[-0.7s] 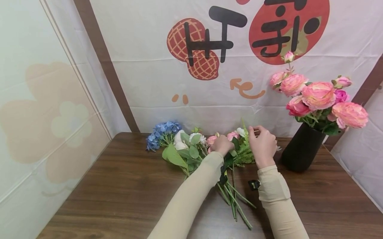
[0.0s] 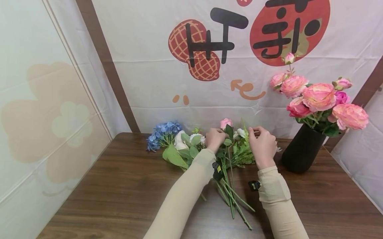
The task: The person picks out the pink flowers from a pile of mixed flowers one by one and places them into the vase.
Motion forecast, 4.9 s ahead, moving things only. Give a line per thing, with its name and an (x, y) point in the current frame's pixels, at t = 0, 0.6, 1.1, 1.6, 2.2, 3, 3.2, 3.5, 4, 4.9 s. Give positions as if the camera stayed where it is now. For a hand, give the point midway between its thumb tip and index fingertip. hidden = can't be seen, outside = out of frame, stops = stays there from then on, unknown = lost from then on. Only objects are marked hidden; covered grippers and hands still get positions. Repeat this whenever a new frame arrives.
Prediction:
pink rose with leafy stem: (228, 137) (220, 127) (215, 123) (209, 122) (208, 121) (209, 122) (209, 123) (212, 121) (241, 108) (291, 91)
left hand: (220, 135) (212, 122) (205, 120) (200, 119) (198, 116) (199, 118) (200, 118) (200, 118) (179, 120) (156, 123)
right hand: (242, 128) (239, 128) (231, 128) (225, 126) (221, 128) (218, 135) (219, 135) (222, 132) (244, 121) (284, 106)

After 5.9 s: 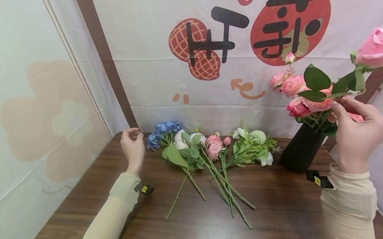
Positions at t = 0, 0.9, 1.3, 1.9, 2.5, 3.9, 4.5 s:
pink rose with leafy stem: (350, 81) (354, 84) (355, 85) (356, 91) (354, 95) (350, 97) (344, 102)
left hand: (131, 132) (128, 139) (128, 140) (127, 142) (127, 145) (117, 147) (115, 147)
right hand: (327, 99) (335, 96) (336, 98) (336, 103) (327, 111) (337, 105) (329, 112)

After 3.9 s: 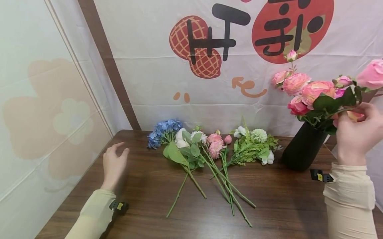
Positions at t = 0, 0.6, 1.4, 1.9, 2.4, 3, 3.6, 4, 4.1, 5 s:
pink rose with leafy stem: (353, 96) (347, 100) (342, 106) (340, 107) (346, 106) (349, 103) stops
right hand: (340, 104) (331, 110) (325, 116) (321, 117) (328, 116) (366, 112) (301, 115) (273, 116) (264, 118) (247, 128)

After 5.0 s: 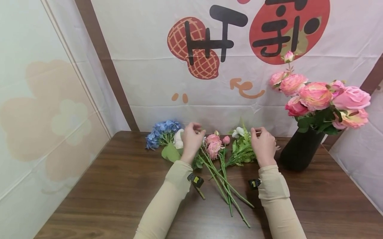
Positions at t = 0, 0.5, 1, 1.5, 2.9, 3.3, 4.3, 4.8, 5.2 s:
pink tulip: (223, 167) (223, 167) (223, 167) (224, 168) (222, 153) (221, 147) (221, 135) (220, 128) (223, 123)
left hand: (195, 128) (213, 131) (217, 140) (217, 138) (213, 135) (214, 127) (211, 116) (206, 111) (204, 110)
right hand: (245, 129) (242, 130) (242, 129) (243, 129) (242, 128) (240, 128) (234, 122) (229, 120) (227, 118)

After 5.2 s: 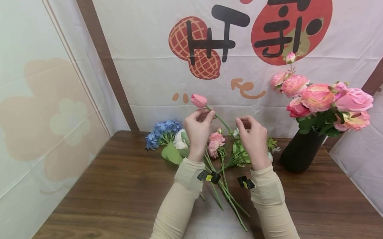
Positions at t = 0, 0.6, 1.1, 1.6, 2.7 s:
pink tulip: (225, 124) (227, 122) (227, 122) (233, 120) (282, 107)
left hand: (206, 110) (206, 111) (207, 113) (199, 114) (159, 118)
right hand: (229, 119) (225, 122) (224, 128) (230, 124) (274, 108)

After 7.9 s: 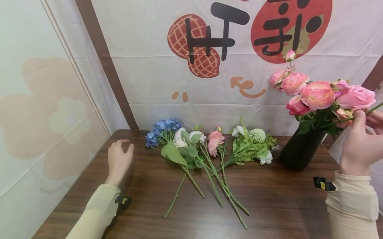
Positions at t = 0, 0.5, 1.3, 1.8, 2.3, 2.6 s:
pink tulip: (366, 113) (368, 112) (367, 118) (368, 115) (360, 113) (354, 111)
left hand: (123, 143) (122, 143) (120, 144) (116, 145) stops
right hand: (358, 108) (353, 110) (352, 110) (356, 107) (346, 110) (337, 110)

